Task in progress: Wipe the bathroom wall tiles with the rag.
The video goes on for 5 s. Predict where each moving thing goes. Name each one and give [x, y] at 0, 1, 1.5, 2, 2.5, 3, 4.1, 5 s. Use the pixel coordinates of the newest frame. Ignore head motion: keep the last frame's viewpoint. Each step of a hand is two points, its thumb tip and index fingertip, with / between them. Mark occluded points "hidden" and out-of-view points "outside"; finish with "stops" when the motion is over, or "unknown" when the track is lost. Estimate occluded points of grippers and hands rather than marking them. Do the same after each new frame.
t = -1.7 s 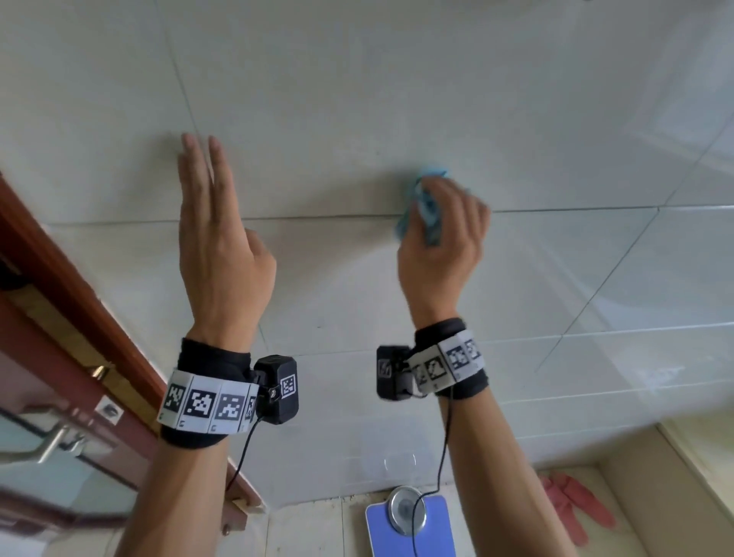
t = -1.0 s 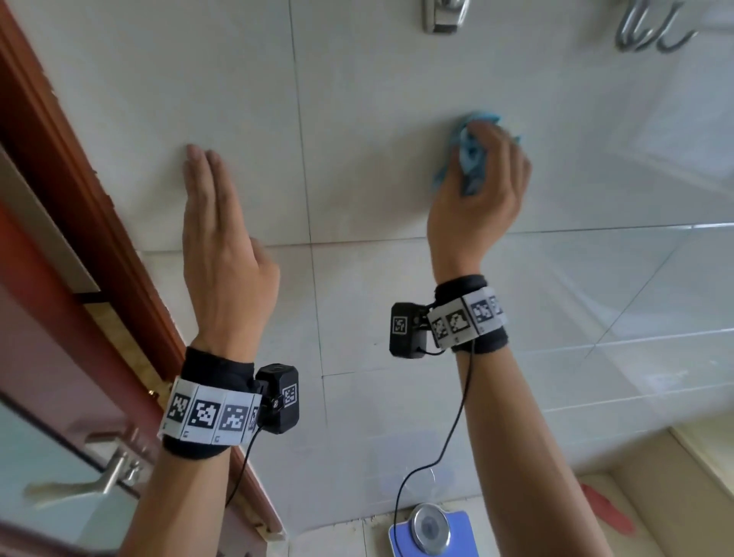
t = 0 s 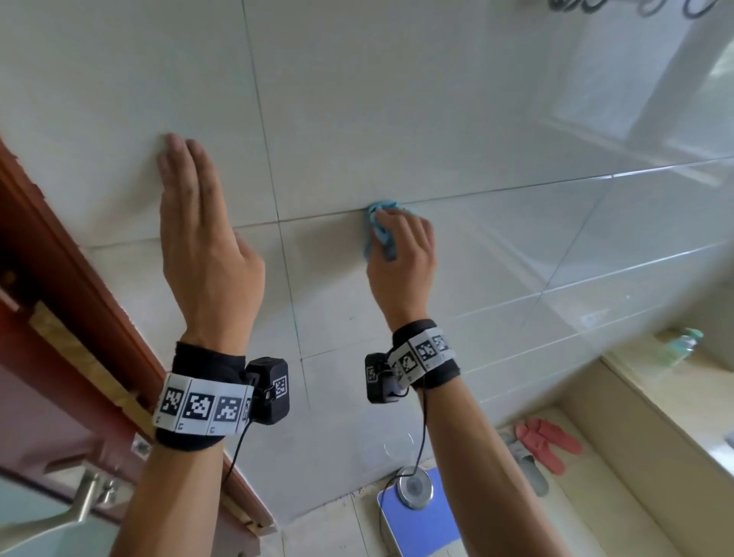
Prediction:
light blue rag: [382, 229] [309, 262] [227, 268] [175, 112] [159, 110] outside [121, 172] [169, 250]
left hand: [211, 234]/[183, 151] [154, 280]/[142, 197] [64, 293]/[20, 204] [68, 307]/[33, 216] [63, 297]/[21, 204] outside [27, 284]/outside [90, 339]/[59, 254]
right hand: [384, 239]/[381, 221] [310, 268]/[304, 256] [222, 285]/[198, 286] [176, 141]/[145, 118] [172, 125]/[143, 97] outside [128, 188]/[98, 150] [166, 265]/[155, 255]

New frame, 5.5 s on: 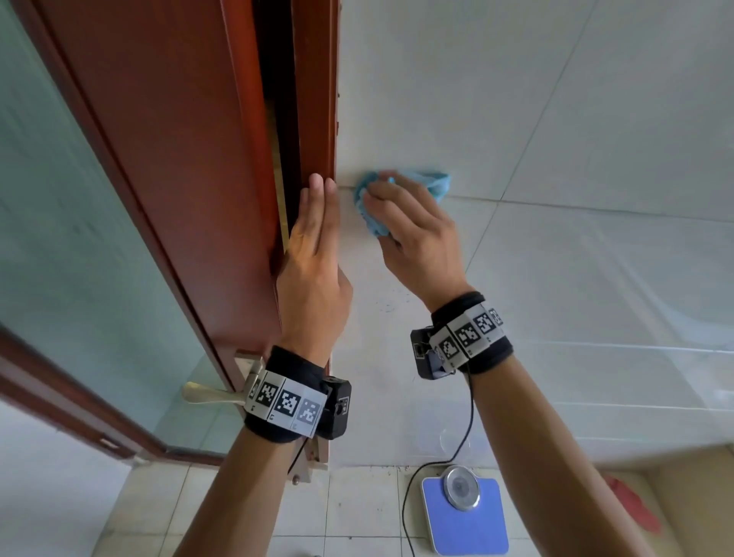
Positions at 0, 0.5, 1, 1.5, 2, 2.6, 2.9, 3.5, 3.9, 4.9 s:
light blue rag: [390, 195] [455, 209] [403, 294] [384, 288] [370, 307] [445, 295] [455, 285] [476, 263] [447, 302] [506, 352]
left hand: [316, 259]/[324, 187] [329, 265]/[322, 190] [323, 284]/[322, 222] [325, 290]/[323, 232] [323, 291]/[323, 237] [351, 311]/[347, 252] [366, 305]/[366, 249] [363, 306]/[367, 250] [367, 304]/[368, 250] [406, 327]/[414, 276]
right hand: [388, 206]/[373, 203] [454, 222]/[443, 212] [401, 305]/[389, 295] [377, 303]/[366, 299] [349, 323]/[342, 322] [451, 303]/[439, 292] unknown

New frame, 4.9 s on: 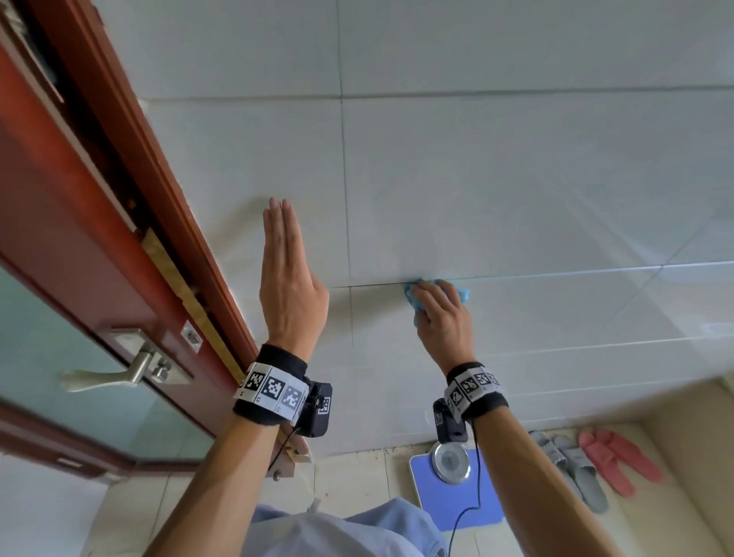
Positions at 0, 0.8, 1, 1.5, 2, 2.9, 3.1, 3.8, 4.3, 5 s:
light blue rag: [429, 294] [395, 248] [410, 241] [403, 257] [409, 213] [444, 132] [569, 88] [312, 103] [285, 255] [246, 233]
left hand: [291, 272]/[280, 208] [320, 238]/[317, 194] [372, 251]/[372, 248] [398, 263]/[394, 267] [372, 246]/[388, 215] [283, 205]/[234, 156] [282, 212]/[239, 156] [250, 209]/[214, 172] [202, 236]/[157, 186] [201, 253]/[179, 208]
right hand: [429, 305]/[417, 290] [389, 258]/[382, 244] [397, 221]/[411, 206] [417, 242]/[418, 232] [402, 204]/[404, 199] [457, 155]/[475, 120] [544, 104]/[591, 71] [336, 118]/[308, 91] [297, 270]/[276, 261] [263, 246]/[236, 232]

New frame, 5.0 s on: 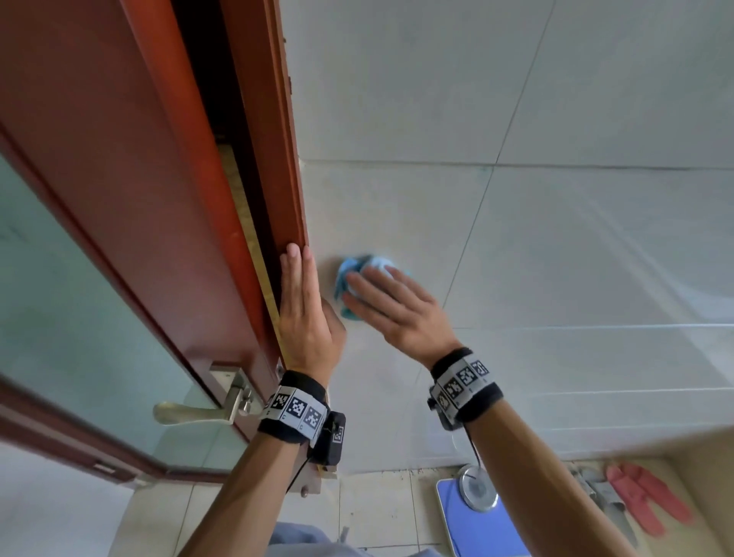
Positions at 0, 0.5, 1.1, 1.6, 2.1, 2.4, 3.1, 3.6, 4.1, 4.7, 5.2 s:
light blue rag: [360, 281] [348, 175] [483, 331] [616, 245] [480, 337] [560, 248] [416, 343] [422, 395] [461, 334] [384, 370] outside
left hand: [309, 296]/[298, 254] [310, 299]/[302, 252] [359, 323]/[356, 275] [414, 348]/[404, 297] [384, 372]/[373, 328] [377, 374]/[351, 339] [357, 382]/[333, 348] [362, 387]/[340, 354] [376, 385]/[355, 348] [347, 381]/[320, 350] unknown
right hand: [373, 294]/[353, 281] [364, 205]/[344, 179] [490, 343]/[474, 335] [613, 261]/[613, 239] [501, 347]/[480, 339] [561, 267]/[558, 252] [429, 349]/[414, 343] [419, 409]/[410, 405] [478, 343]/[466, 330] [405, 372]/[389, 339] outside

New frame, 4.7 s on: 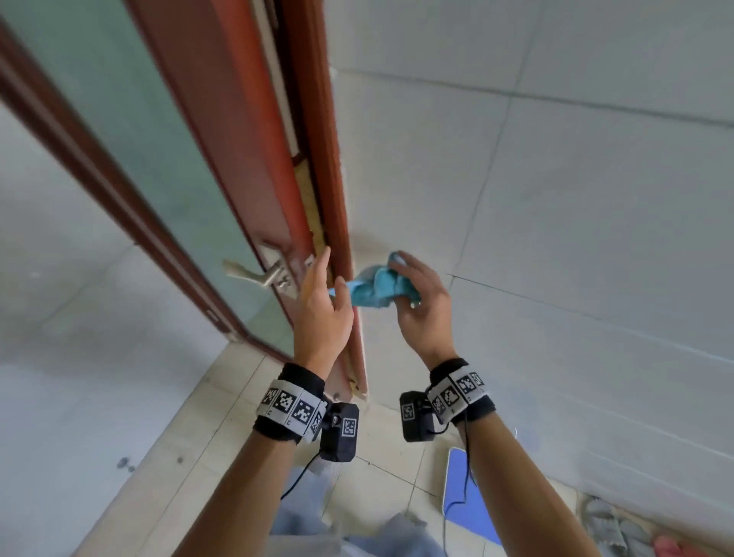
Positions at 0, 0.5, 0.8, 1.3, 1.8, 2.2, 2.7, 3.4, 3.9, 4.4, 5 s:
light blue rag: [378, 286] outside outside outside outside hidden hidden hidden hidden outside outside
left hand: [336, 277]/[324, 247] outside outside outside unknown
right hand: [399, 296]/[390, 261] [15, 227]/[1, 187] outside outside unknown

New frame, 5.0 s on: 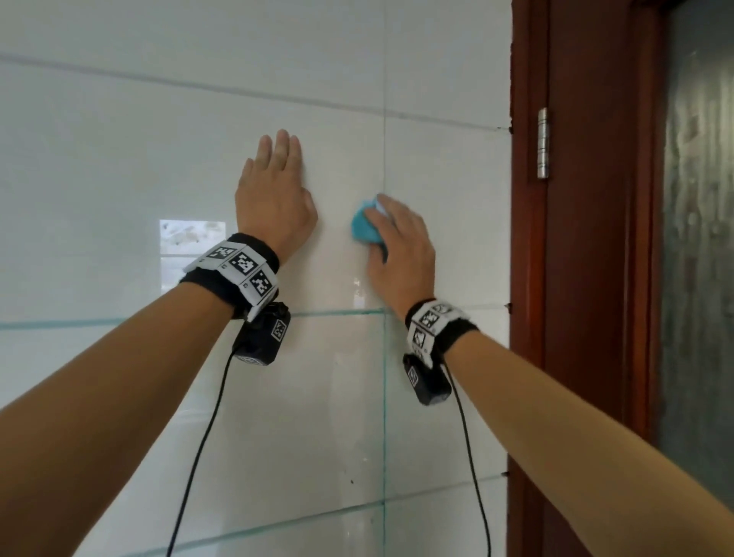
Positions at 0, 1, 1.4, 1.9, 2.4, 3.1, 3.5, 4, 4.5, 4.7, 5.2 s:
light blue rag: [370, 223] [375, 278] [368, 313] [402, 307] [380, 326] [366, 324] [362, 324] [382, 326] [355, 324] [371, 324] [364, 324]
left hand: [295, 191]/[286, 141] [301, 192]/[287, 144] [304, 200]/[291, 150] [309, 204]/[293, 156] [309, 207]/[297, 157] [311, 212]/[300, 163] [281, 262]/[282, 214] [157, 389]/[178, 326] [229, 400]/[249, 351] [232, 400]/[250, 350] [242, 402]/[252, 350]
right hand: [383, 249]/[371, 216] [392, 295]/[374, 265] [385, 334]/[369, 304] [403, 333]/[398, 300] [390, 350]/[375, 320] [376, 344]/[370, 322] [367, 344]/[363, 323] [386, 344]/[378, 321] [366, 344]/[359, 323] [374, 344]/[368, 324] [368, 346]/[363, 323]

